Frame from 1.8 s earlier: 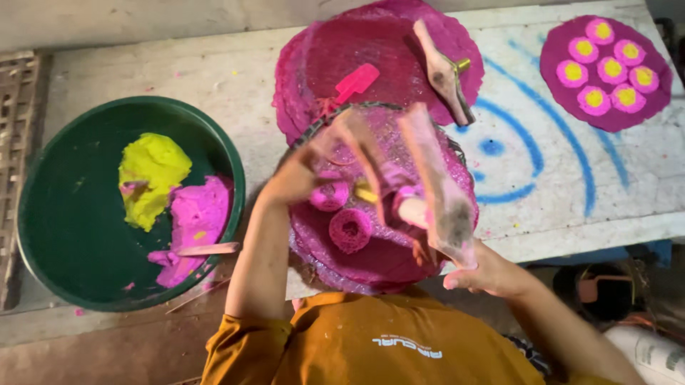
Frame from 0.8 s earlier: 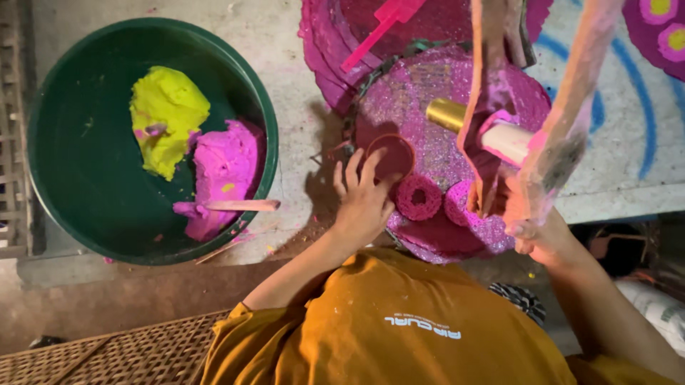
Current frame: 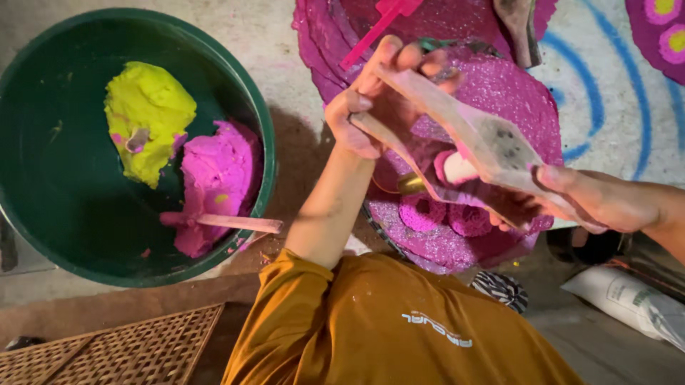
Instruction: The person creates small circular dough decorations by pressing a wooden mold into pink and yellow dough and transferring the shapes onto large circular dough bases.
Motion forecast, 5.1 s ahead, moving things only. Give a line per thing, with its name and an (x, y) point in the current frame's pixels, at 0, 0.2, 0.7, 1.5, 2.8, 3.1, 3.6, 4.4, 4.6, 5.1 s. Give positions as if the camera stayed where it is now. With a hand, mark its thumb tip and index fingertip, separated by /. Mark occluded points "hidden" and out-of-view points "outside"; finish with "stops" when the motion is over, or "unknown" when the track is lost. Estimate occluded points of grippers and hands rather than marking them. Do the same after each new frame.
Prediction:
wooden dough press with brass nozzle and white plunger: (471, 160) (448, 152) (441, 147) (472, 161) (440, 99) (433, 102) (422, 87) (600, 117) (661, 139) (566, 117)
orange plastic ring: (394, 173) (394, 173) (394, 173) (394, 173) (394, 173) (394, 173) (394, 173) (419, 115) (473, 95) (451, 101)
left hand: (364, 135)/(381, 74) (328, 85)/(358, 61) (339, 75)/(364, 65) (368, 102)/(398, 75) (313, 9)/(349, 23) (323, 30)/(347, 38) (316, 0)/(339, 13) (423, 140)/(400, 76) (460, 125)/(456, 55) (519, 51)/(516, 7)
right hand: (540, 173)/(497, 191) (510, 167)/(488, 186) (488, 165)/(481, 203) (522, 185)/(499, 215) (492, 108)/(483, 156) (478, 114)/(485, 161) (462, 104)/(468, 139) (659, 172)/(572, 166) outside/(610, 208) (626, 160)/(558, 187)

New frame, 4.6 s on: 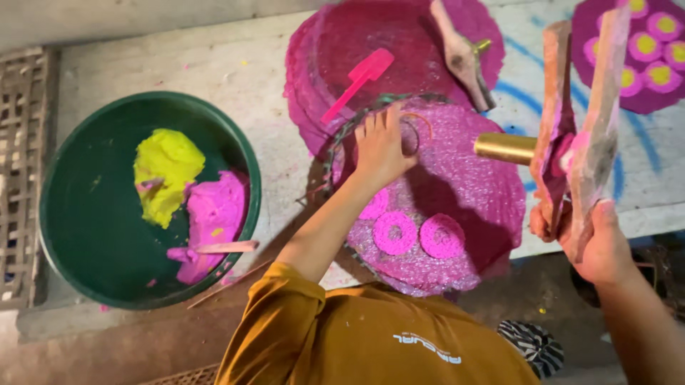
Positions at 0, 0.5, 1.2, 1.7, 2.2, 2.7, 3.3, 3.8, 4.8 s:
wooden dough press with brass nozzle and white plunger: (567, 150) (483, 141) (417, 118) (408, 112) (518, 97) (583, 152) (364, 295) outside (101, 308)
orange plastic ring: (411, 133) (404, 141) (404, 141) (404, 141) (405, 132) (419, 175) (391, 169) stops
left hand: (411, 160)/(393, 104) (421, 95)/(422, 63) (327, 71)/(351, 84) (323, 63)/(345, 76) (420, 149)/(389, 105) (423, 202)/(416, 154) (382, 313)/(390, 266) outside (157, 329)/(165, 310)
right hand: (616, 202)/(548, 216) (544, 171)/(504, 203) (448, 121)/(468, 155) (439, 121)/(450, 146) (558, 130)/(525, 159) (601, 206)/(541, 203) (438, 319)/(439, 272) outside (118, 309)/(82, 344)

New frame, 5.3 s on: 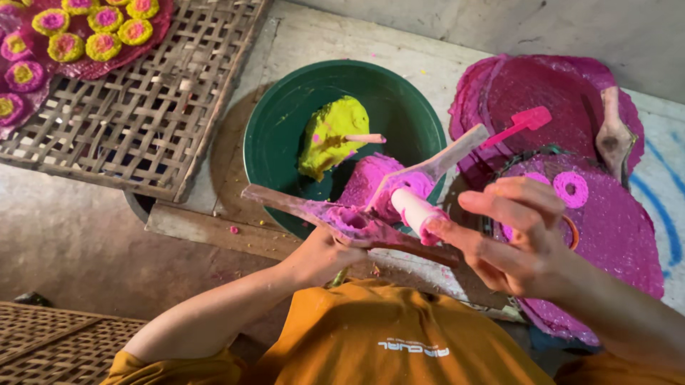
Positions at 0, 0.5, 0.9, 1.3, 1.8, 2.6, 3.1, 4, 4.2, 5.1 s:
wooden dough press with brass nozzle and white plunger: (375, 214) (352, 206) (268, 179) (269, 186) (264, 172) (314, 171) (348, 188) (330, 178) (306, 168) (301, 139)
long wooden spatula with pink dough: hidden hidden hidden (418, 192) (429, 217) (469, 195) (468, 188) (430, 201) (457, 198) (372, 208)
lump of pink dough: (371, 182) (369, 190) (367, 197) (348, 204) (353, 194) (379, 202) (379, 202) (379, 202) (379, 202) (371, 198)
left hand: (365, 255)/(370, 246) (341, 238)/(351, 224) (291, 191)/(275, 176) (293, 191)/(266, 171) (288, 176)/(262, 156) (344, 202)/(338, 174) (351, 209)/(345, 177) (343, 194)/(332, 155) (318, 179)/(298, 145) (317, 151)/(280, 111)
right hand: (457, 229)/(434, 228) (445, 208)/(406, 206) (380, 222)/(374, 217) (375, 201)/(376, 197) (379, 229)/(361, 224) (429, 213)/(413, 199) (397, 216)/(392, 206) (368, 208)/(368, 196) (398, 207)/(388, 193) (371, 216)/(366, 197)

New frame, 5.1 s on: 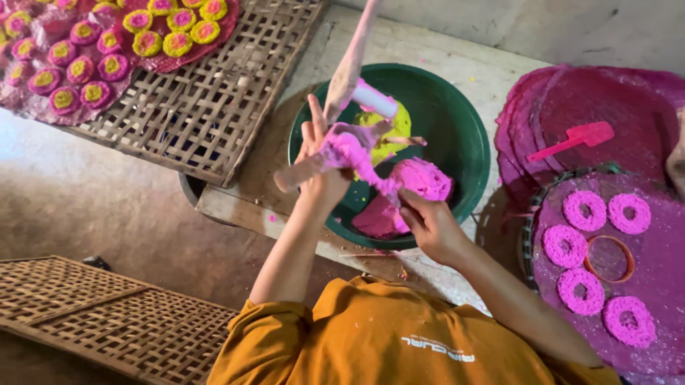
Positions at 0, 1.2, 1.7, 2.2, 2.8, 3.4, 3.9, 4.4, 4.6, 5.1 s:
wooden dough press with brass nozzle and white plunger: (345, 134) (597, 332) outside (670, 280) (618, 258) (612, 242) outside outside outside outside
orange plastic ring: (609, 259) (609, 259) (609, 259) (609, 259) (609, 259) (609, 259) (609, 259) (644, 285) (646, 297) (644, 295)
lump of pink dough: (407, 195) (374, 181) stops
left hand: (358, 145)/(328, 106) (562, 349)/(589, 334) (673, 244)/outside (607, 204)/(630, 187) (553, 178)/(570, 176) (559, 157)/(575, 164) (592, 255)/(582, 220) (599, 307)/(623, 253) (601, 314)/(622, 285) (683, 221)/outside
right hand: (405, 213)/(402, 194) (629, 367)/outside outside/(628, 349) outside/(653, 328) (660, 288)/(626, 326) (643, 281)/(620, 314) outside outside outside outside

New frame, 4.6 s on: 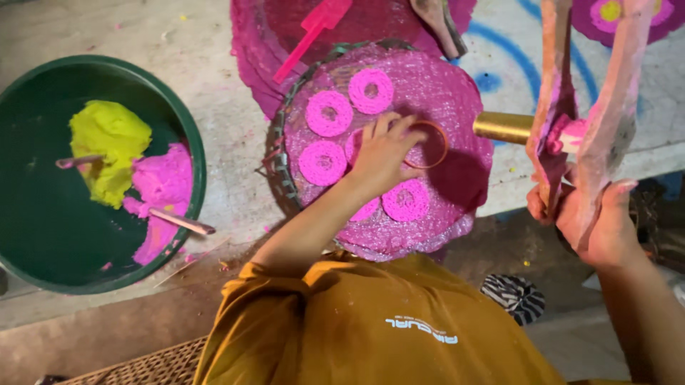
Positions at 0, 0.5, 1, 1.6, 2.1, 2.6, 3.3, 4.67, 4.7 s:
wooden dough press with brass nozzle and white plunger: (573, 130) (464, 158) (415, 120) (427, 112) (509, 133) (601, 186) (552, 170) (11, 341) (17, 337)
orange plastic ring: (424, 144) (417, 147) (408, 149) (408, 149) (408, 149) (430, 137) (414, 94) stops
left hand: (418, 174)/(419, 137) (358, 73)/(427, 59) (315, 57)/(340, 69) (339, 46)/(354, 60) (410, 100)/(417, 90) (437, 162)/(415, 95) (399, 166)/(413, 107) (36, 380)/(62, 359) (48, 364)/(68, 342)
right hand: (639, 188)/(541, 169) (525, 164)/(491, 204) (460, 129)/(474, 178) (460, 128)/(471, 160) (562, 151)/(548, 193) (632, 242)/(556, 217) (552, 223)/(511, 217) (48, 206)/(9, 228) (39, 213)/outside

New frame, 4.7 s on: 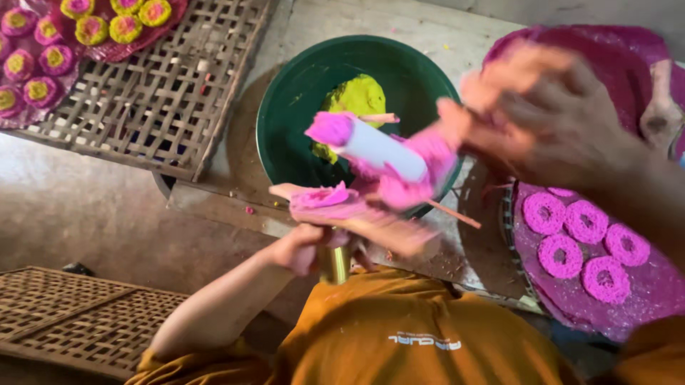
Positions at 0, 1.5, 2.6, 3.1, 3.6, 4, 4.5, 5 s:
wooden dough press with brass nozzle and white plunger: (359, 203) (329, 153) (352, 156) (381, 172) (378, 166) (346, 136) (343, 120) (342, 145)
long wooden spatula with pink dough: (447, 211) (474, 192) (505, 179) (494, 174) (484, 178) (425, 174) (419, 175) (476, 149)
lump of pink dough: (385, 161) (389, 184) (387, 200) (387, 200) (387, 200) (387, 200) (398, 186) (404, 187)
left hand: (333, 236)/(354, 229) (337, 160)/(324, 136) (367, 177)/(355, 143) (393, 182)/(387, 149) (386, 181)/(377, 139) (350, 141)/(328, 110) (353, 144)/(339, 105) (337, 179)/(338, 168)
right hand: (492, 133)/(474, 123) (493, 209)/(478, 193) (455, 190)/(441, 175) (426, 192)/(423, 182) (424, 191)/(423, 180) (419, 182)/(408, 147) (412, 184)/(407, 154) (482, 165)/(472, 136)

